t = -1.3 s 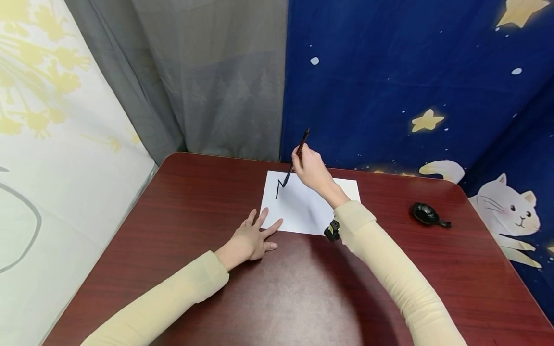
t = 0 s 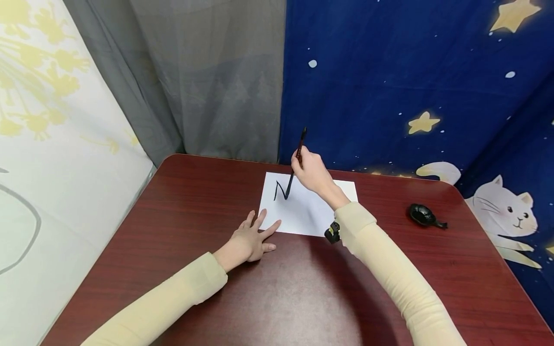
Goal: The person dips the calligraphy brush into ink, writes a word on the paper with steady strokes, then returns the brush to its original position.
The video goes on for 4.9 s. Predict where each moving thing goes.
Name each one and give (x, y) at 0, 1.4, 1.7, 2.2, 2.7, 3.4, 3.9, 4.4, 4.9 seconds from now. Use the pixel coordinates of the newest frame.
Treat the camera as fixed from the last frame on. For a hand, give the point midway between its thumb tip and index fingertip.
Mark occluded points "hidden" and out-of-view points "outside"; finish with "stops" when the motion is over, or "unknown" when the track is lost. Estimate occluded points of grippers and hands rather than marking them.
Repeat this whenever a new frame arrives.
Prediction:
dark calligraphy brush: (296, 162) (296, 161) (296, 161) (297, 160) (298, 159) (299, 158) (301, 155) stops

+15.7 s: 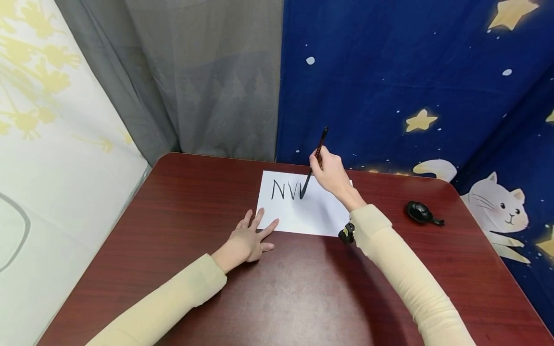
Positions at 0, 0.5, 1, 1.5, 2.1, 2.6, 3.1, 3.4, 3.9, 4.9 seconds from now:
dark calligraphy brush: (314, 161) (318, 154) (322, 153) (321, 155) (321, 157) (322, 158) (321, 160) (321, 160) (320, 162) (325, 156)
right hand: (307, 157) (310, 149) (314, 149) (313, 152) (312, 153) (313, 154) (313, 156) (313, 156) (312, 157) (317, 151)

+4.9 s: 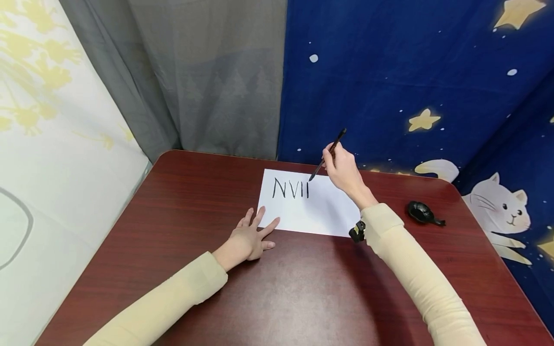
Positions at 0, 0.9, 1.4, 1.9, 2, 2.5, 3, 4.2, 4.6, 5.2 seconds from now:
dark calligraphy brush: (327, 155) (327, 158) (328, 158) (328, 159) (329, 159) (327, 160) (325, 161) (329, 154) (336, 150) (340, 152)
right hand: (319, 150) (318, 153) (320, 154) (321, 154) (321, 154) (319, 155) (317, 156) (321, 149) (327, 144) (332, 148)

